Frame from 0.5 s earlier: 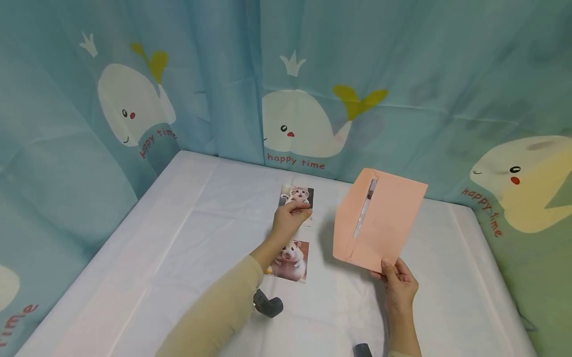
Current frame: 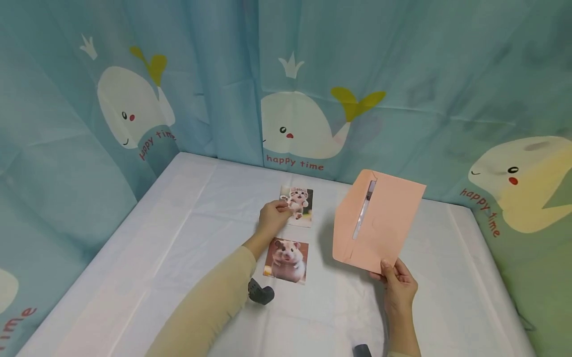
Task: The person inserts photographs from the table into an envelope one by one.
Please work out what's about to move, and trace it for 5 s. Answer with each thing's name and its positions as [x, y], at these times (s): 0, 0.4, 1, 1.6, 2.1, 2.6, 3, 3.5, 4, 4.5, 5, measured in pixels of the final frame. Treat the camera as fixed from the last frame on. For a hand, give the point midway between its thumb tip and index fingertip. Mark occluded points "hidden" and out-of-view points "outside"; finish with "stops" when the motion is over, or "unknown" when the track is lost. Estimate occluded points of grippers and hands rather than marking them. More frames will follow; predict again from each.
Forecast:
kitten photograph: [296, 206] [296, 206] [295, 207] [296, 204] [291, 199] [286, 202] [290, 205] [296, 214] [305, 224] [302, 228] [309, 219]
left hand: [290, 207] [277, 210] [282, 217] [282, 219] [275, 216] [272, 212] [275, 218] [279, 229] [285, 237] [282, 240] [281, 234]

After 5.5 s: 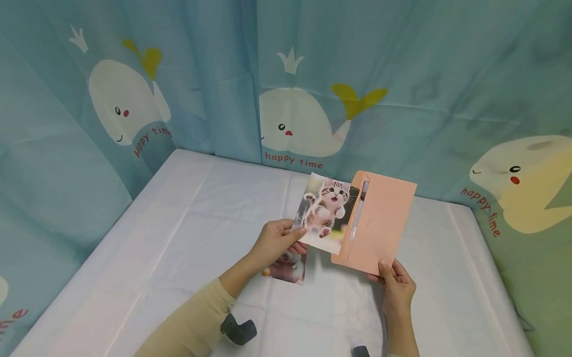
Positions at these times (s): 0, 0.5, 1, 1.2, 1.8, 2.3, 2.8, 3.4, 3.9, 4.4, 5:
kitten photograph: [325, 213] [334, 220] [333, 215] [334, 216] [336, 214] [338, 206] [338, 204] [340, 204] [340, 204] [341, 205] [346, 206]
left hand: [303, 235] [314, 243] [314, 240] [316, 239] [323, 239] [322, 229] [321, 227] [322, 231] [325, 227] [321, 219] [326, 224]

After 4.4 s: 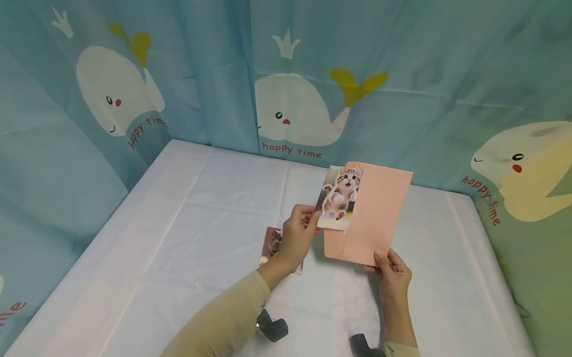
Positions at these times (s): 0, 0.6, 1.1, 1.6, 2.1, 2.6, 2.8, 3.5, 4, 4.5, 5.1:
kitten photograph: [339, 197] [344, 199] [346, 199] [346, 199] [348, 201] [348, 201] [349, 201] [351, 201] stops
left hand: [318, 212] [324, 217] [327, 216] [329, 219] [329, 218] [330, 219] [331, 219] [337, 222] [344, 223] [340, 215] [346, 216]

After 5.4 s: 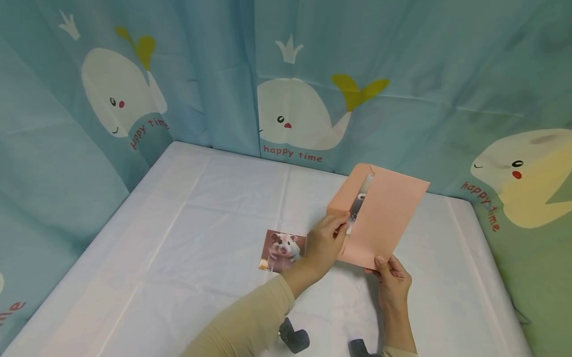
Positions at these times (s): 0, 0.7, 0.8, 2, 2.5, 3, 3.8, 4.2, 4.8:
pink envelope: [377, 216] [378, 216] [378, 216] [368, 220] stops
kitten photograph: [359, 203] [362, 199] [363, 199] [354, 205] [354, 206] [351, 207] stops
left hand: [349, 220] [352, 224] [353, 226] [297, 228] [263, 232] [265, 244] [271, 254] [273, 254] [264, 242]

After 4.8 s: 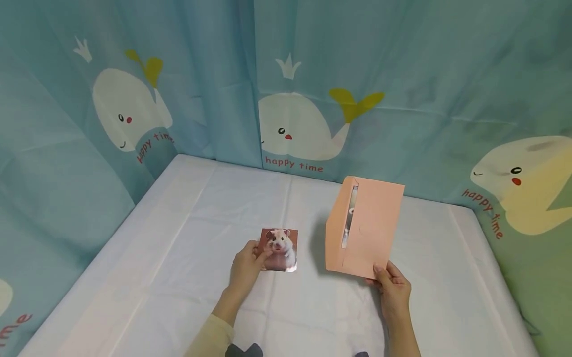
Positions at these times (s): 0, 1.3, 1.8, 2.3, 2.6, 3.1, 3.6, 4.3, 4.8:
kitten photograph: [350, 216] [353, 215] [352, 216] [351, 216] [352, 216] [352, 214] [353, 199] [353, 194] [351, 194]
hamster photograph: [278, 250] [279, 227] [294, 222] [302, 219] [312, 219] [324, 219] [331, 223] stops
left hand: [266, 250] [268, 236] [282, 230] [290, 227] [299, 227] [312, 229] [319, 231] [320, 228] [316, 220]

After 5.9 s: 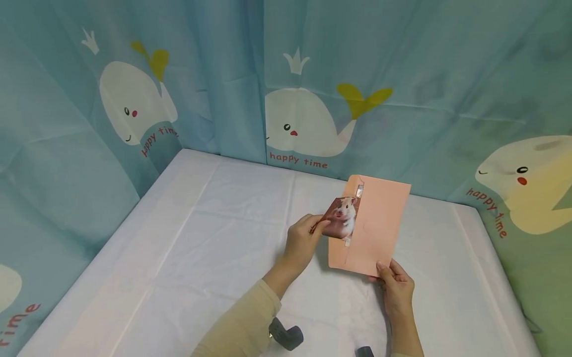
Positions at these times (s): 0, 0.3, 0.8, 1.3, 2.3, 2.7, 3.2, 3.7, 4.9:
kitten photograph: [359, 192] [361, 192] [364, 193] [360, 194] [356, 191] [355, 190] [354, 190] [356, 189] [343, 242]

